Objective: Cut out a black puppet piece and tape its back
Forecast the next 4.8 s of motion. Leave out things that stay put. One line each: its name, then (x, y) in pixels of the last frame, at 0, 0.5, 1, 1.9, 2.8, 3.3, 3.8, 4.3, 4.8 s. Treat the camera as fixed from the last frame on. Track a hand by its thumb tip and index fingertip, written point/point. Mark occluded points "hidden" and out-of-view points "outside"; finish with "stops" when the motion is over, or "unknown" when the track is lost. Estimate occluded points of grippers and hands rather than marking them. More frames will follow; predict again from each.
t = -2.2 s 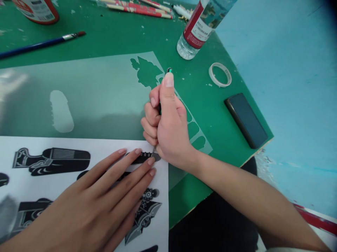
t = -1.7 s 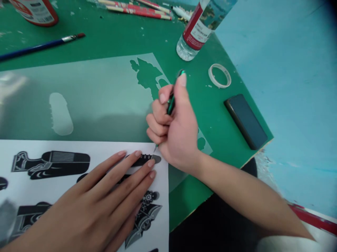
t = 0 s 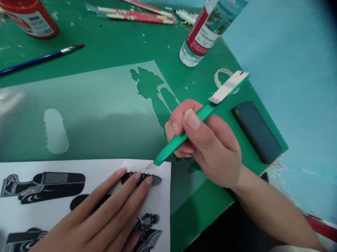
green craft knife: (200, 117) (216, 131) (200, 153) (190, 149) (176, 132) (213, 135) (213, 168) (207, 160) (201, 162)
left hand: (135, 231)/(144, 207) (136, 230)/(151, 201) (131, 232)/(140, 213) (132, 231)/(140, 213) (135, 239)/(148, 207) (139, 232)/(154, 196) (127, 251)/(152, 223) (130, 246)/(153, 220) (131, 244)/(154, 216)
right hand: (174, 117)/(176, 140) (174, 158)/(168, 180) (156, 179)/(160, 185) (154, 174)/(154, 177) (154, 151)/(146, 163) (154, 177)/(183, 163) (148, 175)/(163, 169) (156, 148)/(177, 161) (153, 149)/(175, 161)

